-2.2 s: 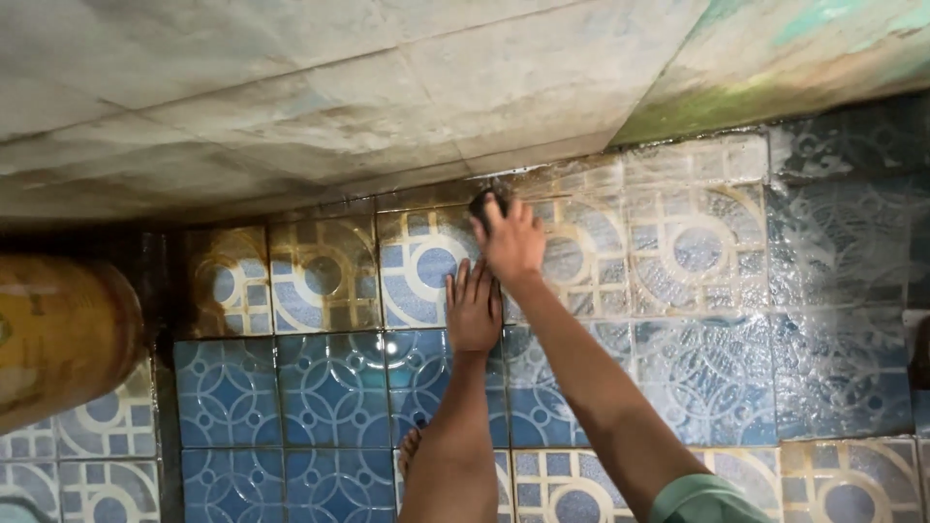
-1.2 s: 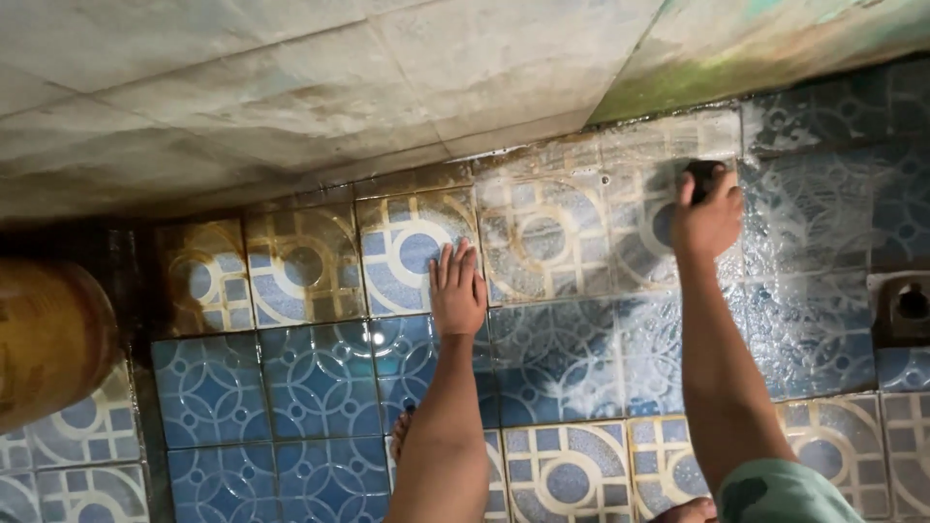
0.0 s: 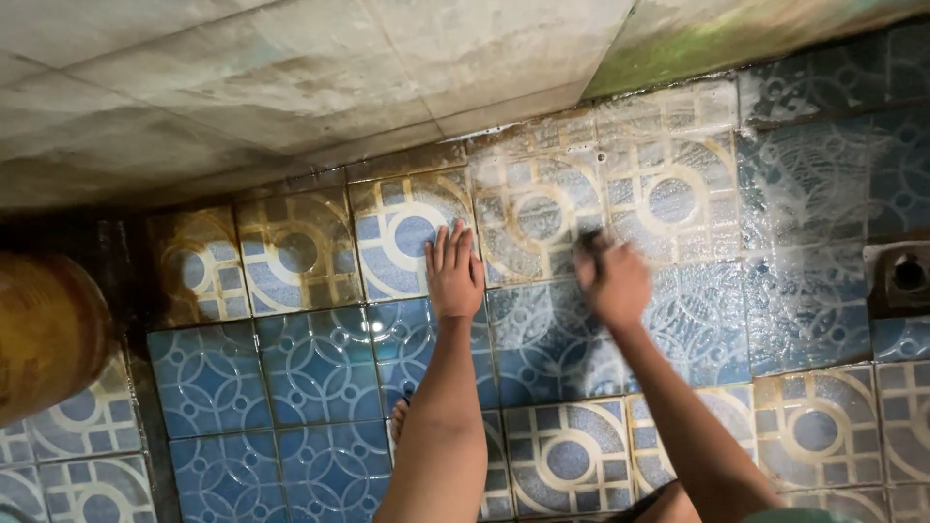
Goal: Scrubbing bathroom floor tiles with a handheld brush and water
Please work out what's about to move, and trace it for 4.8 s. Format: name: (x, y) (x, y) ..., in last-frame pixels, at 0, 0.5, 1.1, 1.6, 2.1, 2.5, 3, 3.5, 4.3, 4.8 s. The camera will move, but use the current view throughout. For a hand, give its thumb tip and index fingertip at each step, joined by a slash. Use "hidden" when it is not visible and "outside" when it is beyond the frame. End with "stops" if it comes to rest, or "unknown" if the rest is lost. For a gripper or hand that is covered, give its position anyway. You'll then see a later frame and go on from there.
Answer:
dark handheld scrub brush: (593, 248) (579, 231) (515, 264) (492, 234) (492, 194) (499, 162) (610, 177) (625, 211) (692, 195) (696, 198)
right hand: (584, 258)/(599, 242) (565, 235)/(580, 219) (508, 284)/(510, 256) (485, 257)/(496, 238) (490, 210)/(492, 194) (489, 174)/(490, 155) (616, 177)/(621, 175) (628, 219)/(635, 208) (689, 203)/(709, 192) (693, 206)/(704, 202)

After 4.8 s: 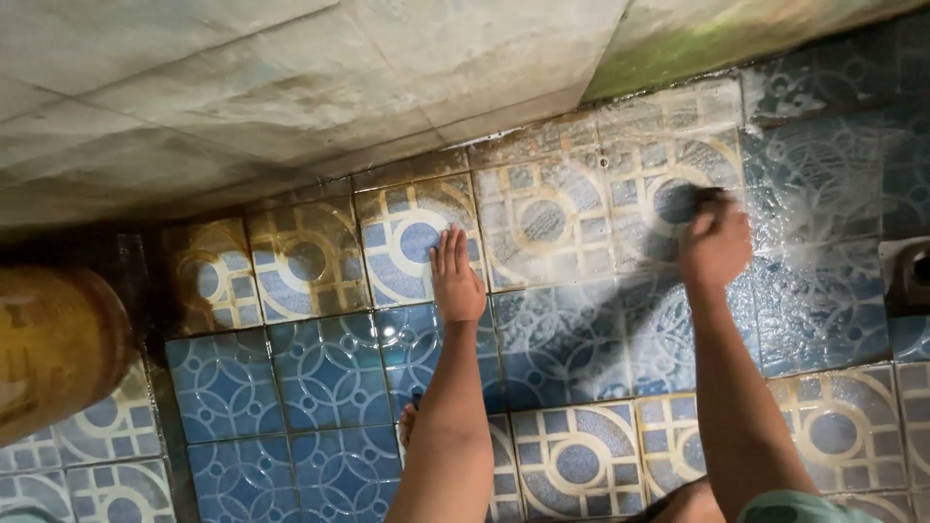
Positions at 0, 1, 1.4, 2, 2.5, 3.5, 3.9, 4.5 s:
dark handheld scrub brush: (709, 203) (560, 256) (626, 187) (577, 161) (578, 137) (636, 122) (558, 190) (573, 248)
left hand: (465, 265)/(464, 231) (472, 262)/(469, 230) (480, 254)/(468, 230) (483, 256)/(467, 230) (484, 255)/(468, 230) stops
right hand: (707, 212)/(718, 207) (555, 274)/(560, 256) (631, 203)/(640, 192) (577, 178)/(588, 156) (580, 147)/(602, 133) (624, 139)/(642, 120) (555, 215)/(565, 203) (565, 273)/(574, 245)

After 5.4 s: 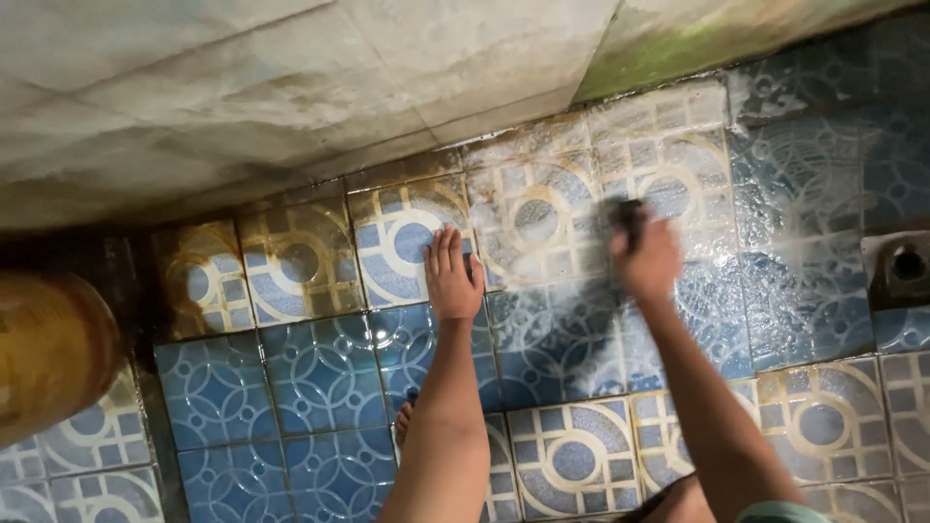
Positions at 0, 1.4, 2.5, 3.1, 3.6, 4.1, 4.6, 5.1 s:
dark handheld scrub brush: (631, 221) (499, 214) (586, 240) (652, 222) (690, 236) (718, 303) (656, 321) (618, 333)
left hand: (472, 254)/(459, 232) (463, 257)/(458, 232) (467, 251)/(462, 232) (469, 253)/(462, 232) (471, 254)/(465, 234) (481, 237)/(469, 220) (486, 230)/(474, 217) (484, 230)/(472, 217)
right hand: (618, 234)/(641, 219) (486, 229)/(499, 191) (576, 247)/(580, 225) (647, 225)/(662, 211) (683, 237)/(696, 222) (718, 302)/(725, 316) (649, 338)/(660, 342) (609, 337)/(623, 315)

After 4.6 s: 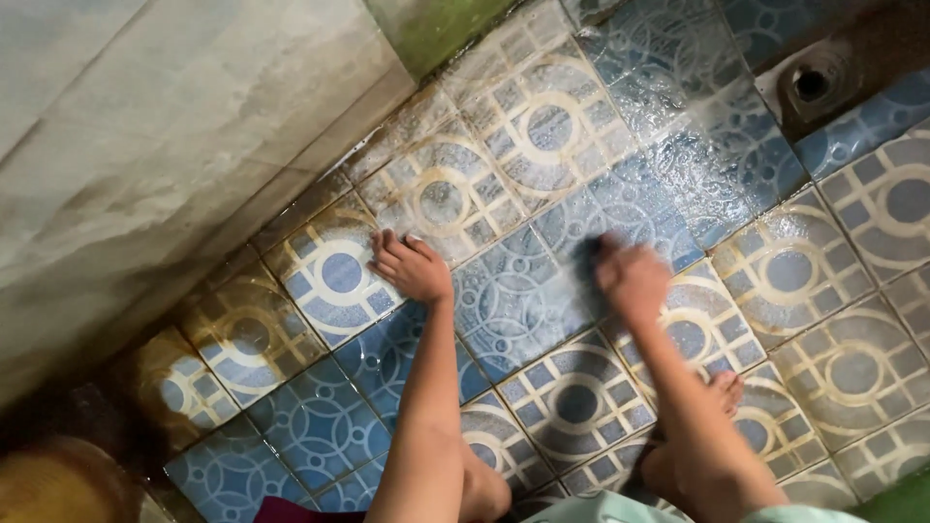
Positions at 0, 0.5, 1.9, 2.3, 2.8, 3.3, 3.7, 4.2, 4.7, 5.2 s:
dark handheld scrub brush: (603, 251) (570, 279) (526, 102) (433, 193) (410, 230) (442, 319) (352, 205) (417, 243) (506, 231) (584, 222)
left hand: (407, 239)/(389, 232) (404, 240)/(386, 233) (383, 266)/(372, 243) (381, 269)/(363, 250) (367, 297)/(340, 282) (375, 310)/(349, 288) (379, 310)/(351, 288) (385, 298)/(362, 279) (424, 292)/(390, 278) (431, 288)/(396, 274)
right hand: (603, 270)/(614, 269) (564, 286)/(568, 260) (517, 104)/(534, 81) (430, 212)/(441, 192) (412, 252)/(417, 229) (445, 339)/(431, 327) (348, 218)/(346, 192) (414, 256)/(416, 233) (499, 236)/(512, 219) (575, 226)/(594, 208)

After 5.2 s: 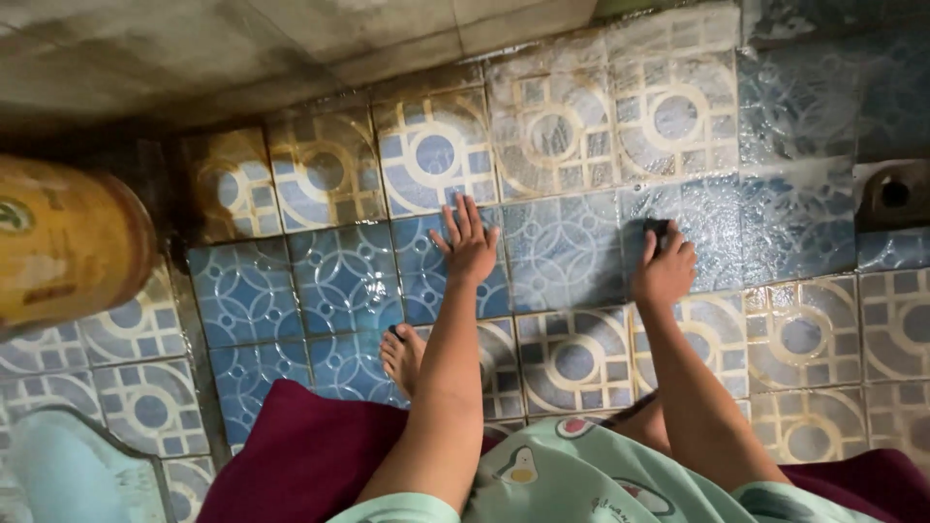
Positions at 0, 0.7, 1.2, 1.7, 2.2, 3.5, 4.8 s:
dark handheld scrub brush: (658, 234) (595, 237) (647, 204) (658, 155) (690, 86) (615, 65) (641, 152)
left hand: (495, 226)/(469, 199) (503, 225)/(472, 194) (488, 229)/(452, 197) (539, 223)/(488, 187) (565, 228)/(526, 144) (559, 233)/(525, 150) (570, 224)/(537, 145)
right hand: (650, 233)/(673, 226) (586, 244)/(607, 236) (638, 206)/(667, 190) (644, 162)/(669, 137) (700, 68)/(677, 101) (620, 85)/(633, 84) (617, 163)/(626, 133)

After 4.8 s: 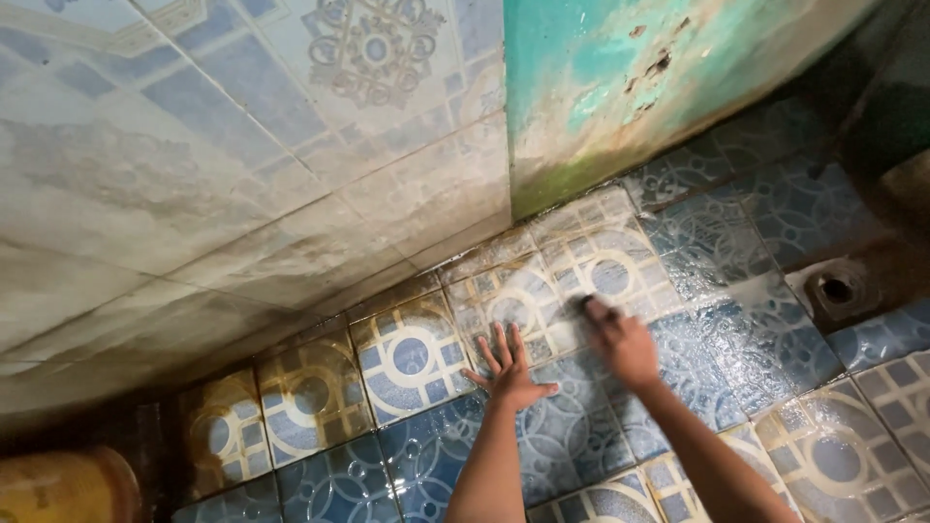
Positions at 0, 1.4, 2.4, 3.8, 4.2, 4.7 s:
dark handheld scrub brush: (597, 311) (587, 357) (601, 333) (527, 419) (564, 406) (718, 367)
left hand: (559, 385)/(512, 325) (545, 360)/(517, 318) (475, 373)/(475, 345) (469, 371)/(475, 351) (469, 370)/(473, 352) (487, 372)/(478, 350)
right hand: (582, 323)/(579, 300) (582, 380)/(581, 346) (595, 346)/(613, 318) (527, 442)/(512, 408) (563, 426)/(557, 409) (707, 376)/(732, 360)

